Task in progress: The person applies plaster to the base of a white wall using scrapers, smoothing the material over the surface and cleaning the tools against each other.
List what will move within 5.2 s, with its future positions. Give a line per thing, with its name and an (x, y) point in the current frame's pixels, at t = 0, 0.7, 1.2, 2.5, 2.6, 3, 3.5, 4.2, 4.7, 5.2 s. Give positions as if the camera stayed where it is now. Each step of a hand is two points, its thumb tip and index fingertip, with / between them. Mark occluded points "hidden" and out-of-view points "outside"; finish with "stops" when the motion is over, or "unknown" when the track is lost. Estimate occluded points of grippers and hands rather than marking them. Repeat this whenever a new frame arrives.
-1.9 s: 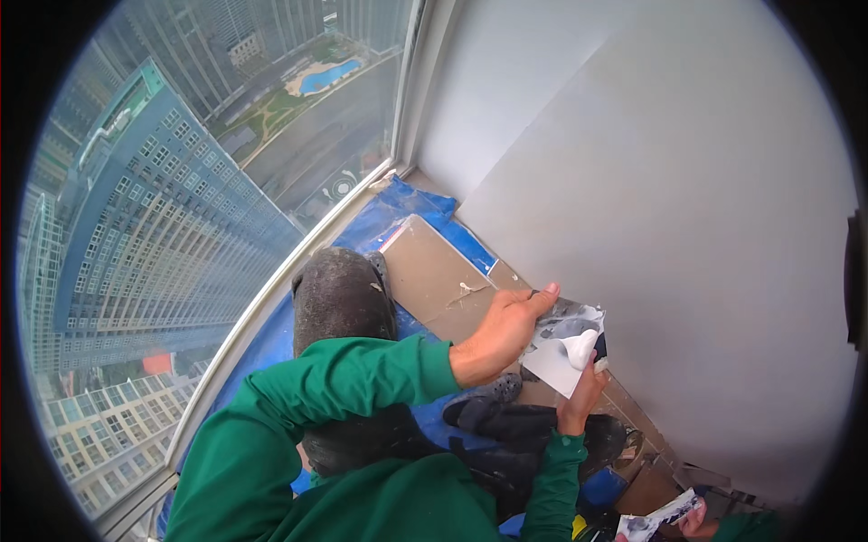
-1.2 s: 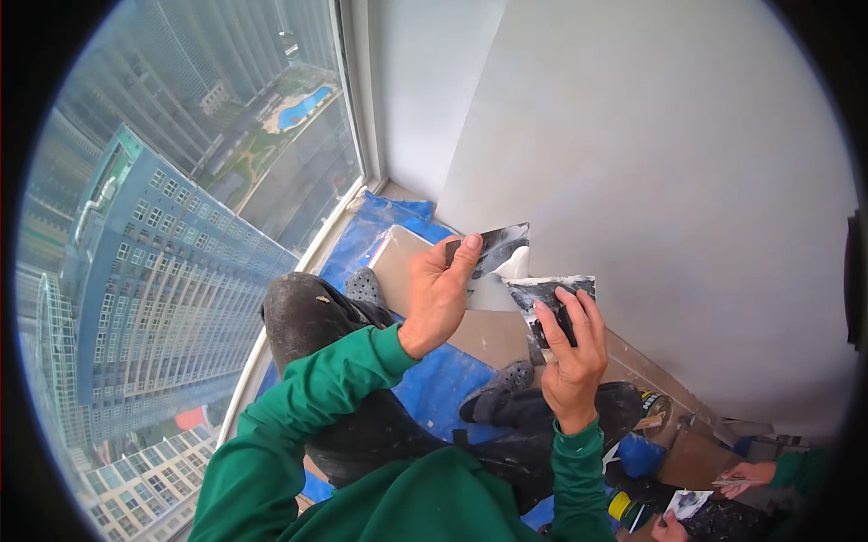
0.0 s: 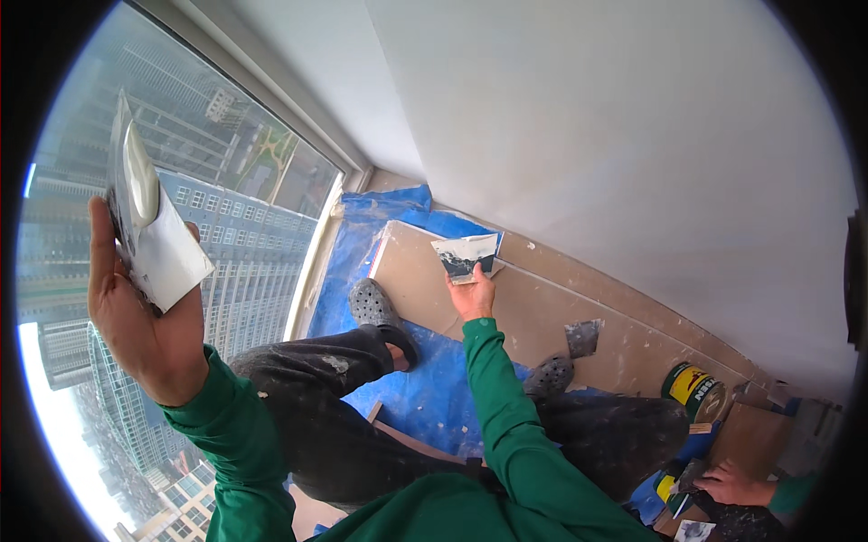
grey metal scraper: (147, 217) (154, 231) (209, 197) (481, 262) (506, 280) (241, 180) (190, 223) (214, 198) (194, 203) (450, 265)
black plaster-coated scraper: (467, 257) (469, 233) (479, 222) (628, 354) (625, 333) (553, 307) (480, 234) (507, 164) (579, 300) (500, 457)
left hand: (109, 238)/(114, 188) (108, 213)/(143, 201) (138, 196)/(159, 158) (426, 202)/(470, 209) (451, 212)/(485, 224) (154, 174)/(199, 159) (123, 226)/(144, 195) (139, 196)/(170, 163) (132, 209)/(152, 180) (404, 275)/(420, 240)
right hand: (479, 263)/(470, 253) (471, 238)/(468, 229) (484, 228)/(480, 213) (639, 405)/(651, 336) (614, 386)/(625, 317) (559, 322)/(555, 299) (487, 242)/(481, 234) (515, 171)/(501, 152) (585, 315)/(588, 295) (508, 369)/(460, 346)

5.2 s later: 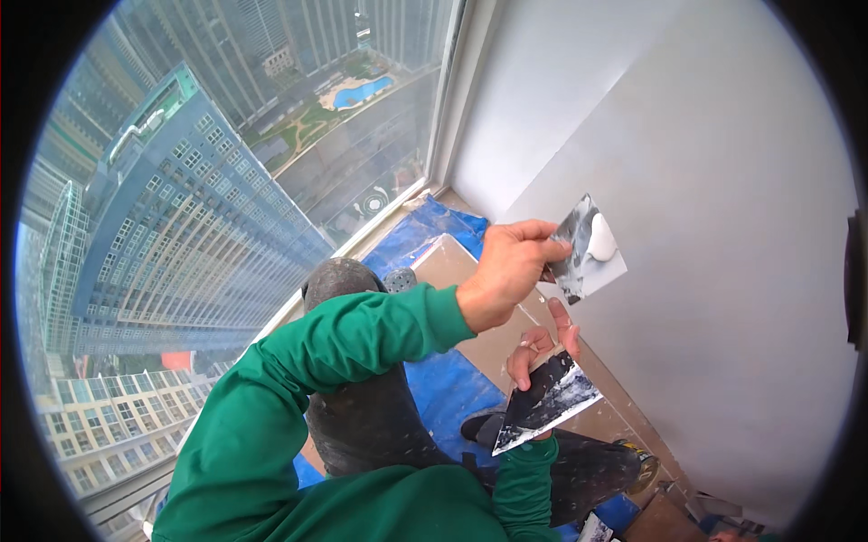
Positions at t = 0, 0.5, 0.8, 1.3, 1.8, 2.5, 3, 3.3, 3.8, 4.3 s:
grey metal scraper: (586, 251) (597, 359) (584, 383) (586, 386) (581, 390) (579, 383) (575, 382) (572, 381) (569, 377) (575, 382)
black plaster-coated scraper: (547, 402) (555, 437) (549, 444) (551, 442) (548, 445) (547, 439) stops
blue tarp: (445, 393) (445, 393) (445, 393) (445, 393) (389, 363) (385, 349) (382, 349) (375, 336) (366, 338) (376, 340)
left hand: (566, 245)/(567, 235) (447, 209)/(446, 202) (469, 193)/(475, 194) (478, 108)/(529, 107) (469, 222)/(472, 213) (462, 237)/(460, 230) (452, 231)/(455, 225) (439, 214)/(441, 207) (438, 232)/(432, 226) (455, 224)/(451, 220)
right hand: (576, 331)/(545, 313) (593, 391)/(582, 391) (583, 409)/(571, 412) (581, 410)/(567, 414) (579, 414)/(564, 417) (580, 407)/(565, 411) (574, 405)/(564, 409) (570, 405)/(562, 407) (568, 400)/(558, 405) (572, 405)/(564, 409)

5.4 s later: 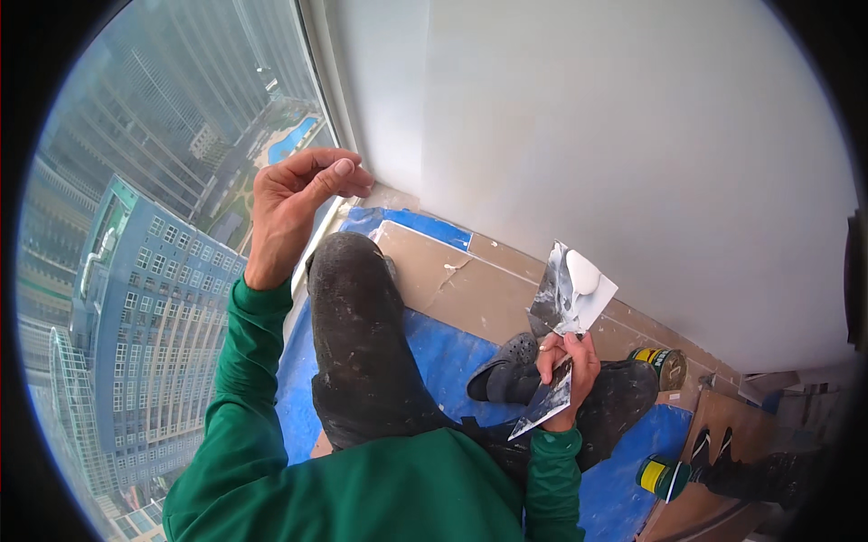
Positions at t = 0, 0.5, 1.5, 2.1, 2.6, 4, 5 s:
grey metal scraper: (571, 291) (527, 314) (516, 185) (417, 91) (399, 127) (481, 169) (467, 150)
black plaster-coated scraper: (545, 400) (502, 428) (602, 277) (533, 245) (550, 155) (532, 229) (622, 206)
left hand: (347, 164)/(360, 165) (499, 333)/(513, 322) (483, 148)/(499, 158) (369, 80)/(390, 84) (358, 107)/(376, 110) (460, 139)/(470, 150) (436, 122)/(445, 127)
right hand: (573, 336)/(562, 332) (521, 361)/(508, 364) (601, 321)/(615, 280) (537, 262)/(536, 235) (538, 166)/(557, 157) (528, 246)/(535, 209) (611, 228)/(609, 193)

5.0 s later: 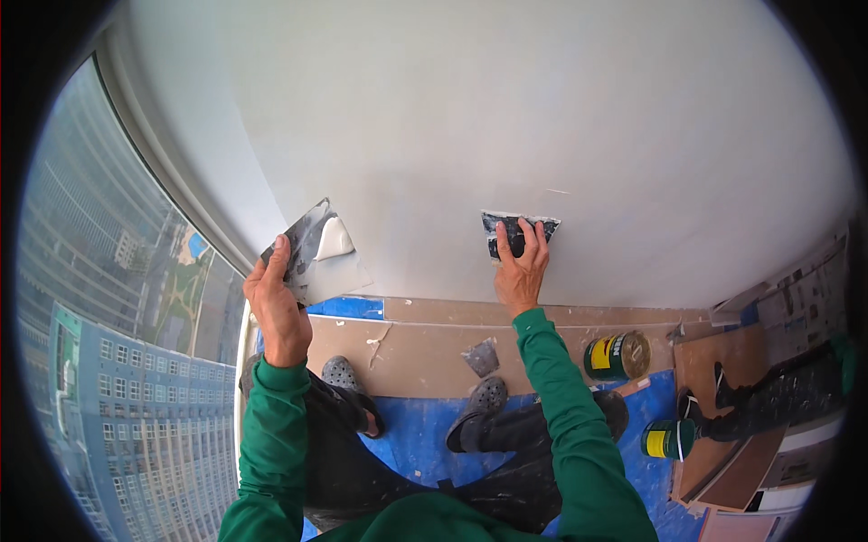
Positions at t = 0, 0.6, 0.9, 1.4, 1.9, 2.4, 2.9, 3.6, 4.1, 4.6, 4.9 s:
grey metal scraper: (320, 256) (317, 263) (319, 258) (308, 261) (316, 258) (310, 257) (313, 263) (452, 293) (440, 267) (484, 372) (449, 329)
black plaster-coated scraper: (517, 233) (525, 245) (566, 224) (573, 216) (561, 237) (571, 251) (526, 198) (545, 318) (526, 343) (519, 359) (524, 370)
left hand: (278, 240)/(292, 239) (275, 243)/(291, 241) (273, 239)/(294, 235) (269, 242)/(287, 234) (275, 240)/(293, 232) (275, 237)/(294, 230) (278, 241)/(297, 234) (422, 272)/(441, 271) (395, 246)/(420, 245) (452, 344)/(472, 347) (418, 307)/(440, 307)
right hand: (513, 258)/(498, 225) (528, 271)/(520, 235) (553, 246)/(553, 214) (563, 222)/(574, 215) (549, 259)/(558, 223) (573, 266)/(583, 239) (511, 211)/(532, 196) (564, 339)/(555, 300) (542, 359)/(537, 335) (526, 353)/(510, 362) (544, 356)/(538, 343)

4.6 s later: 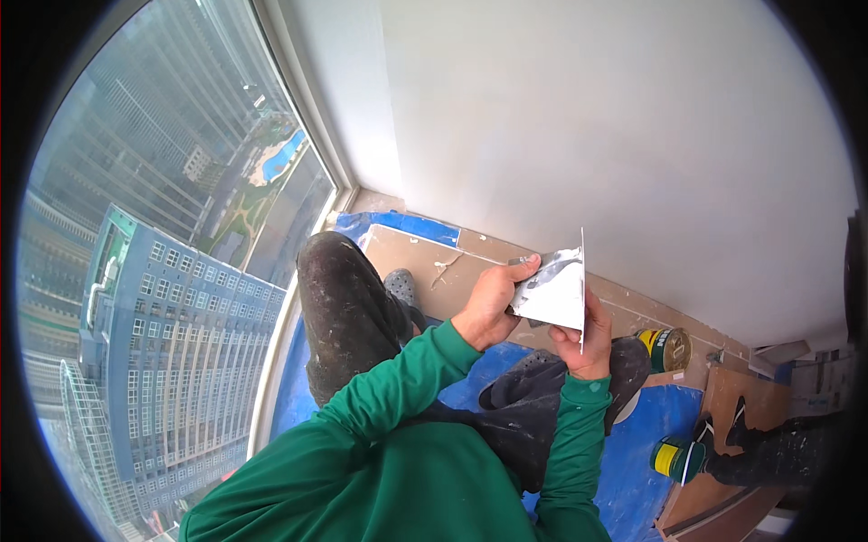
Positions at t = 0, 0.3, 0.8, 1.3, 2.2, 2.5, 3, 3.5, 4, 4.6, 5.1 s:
grey metal scraper: (551, 289) (530, 235) (571, 274) (545, 220) (647, 282) (675, 372) (635, 387) (627, 402) (642, 344) (409, 127) (306, 170)
black plaster-coated scraper: (583, 289) (584, 303) (628, 289) (613, 307) (730, 352) (698, 402) (629, 444) (624, 415) (614, 412) (615, 455) (628, 289)
left hand: (529, 252)/(545, 262) (508, 208)/(527, 214) (551, 242)/(562, 250) (525, 206)/(536, 204) (655, 249)/(652, 264) (689, 347)/(681, 352) (643, 370)/(638, 374) (633, 395)/(629, 399) (641, 325)/(638, 331) (372, 99)/(390, 96) (286, 166)/(296, 164)
right hand: (591, 285)/(575, 288) (606, 293)/(603, 282) (631, 314)/(630, 293) (642, 317)/(631, 298) (728, 377)/(731, 360) (684, 415)/(697, 400) (625, 455)/(634, 445) (612, 428)/(624, 417) (616, 416)/(616, 417) (630, 440)/(634, 440) (641, 289)/(647, 286)

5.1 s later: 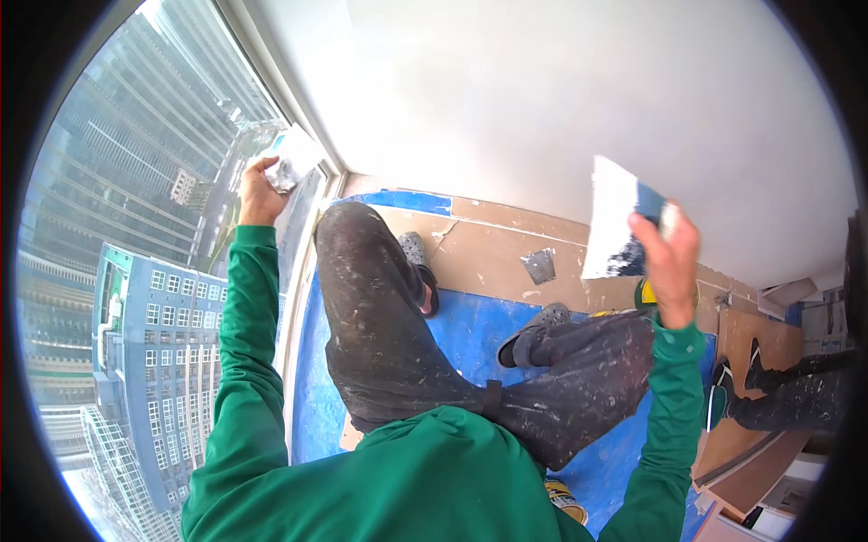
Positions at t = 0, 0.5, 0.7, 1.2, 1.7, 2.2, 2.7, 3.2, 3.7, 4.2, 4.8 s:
grey metal scraper: (292, 157) (412, 234) (448, 255) (455, 264) (453, 268) (448, 265) (473, 267) (470, 268) (466, 267) (471, 266) hidden
black plaster-coated scraper: (625, 221) (506, 273) (498, 288) (473, 278) (472, 259) (455, 256) (480, 291) (471, 288) (464, 289) (457, 283) (460, 270)
left hand: (271, 157)/(281, 153) (399, 229)/(402, 229) (441, 250)/(444, 250) (446, 261)/(438, 264) (445, 262)/(436, 262) (444, 263)/(436, 260) (457, 267)/(449, 269) (454, 272)/(446, 272) (445, 273)/(441, 274) stops
right hand: (638, 219)/(643, 216) (510, 266)/(513, 270) (504, 283)/(510, 284) (478, 274)/(484, 275) (475, 254)/(478, 253) (458, 247)/(462, 244) (485, 288)/(494, 284) (474, 286)/(478, 287) (470, 287)/(473, 288) (462, 281)/(468, 285) (460, 265)/(465, 268)

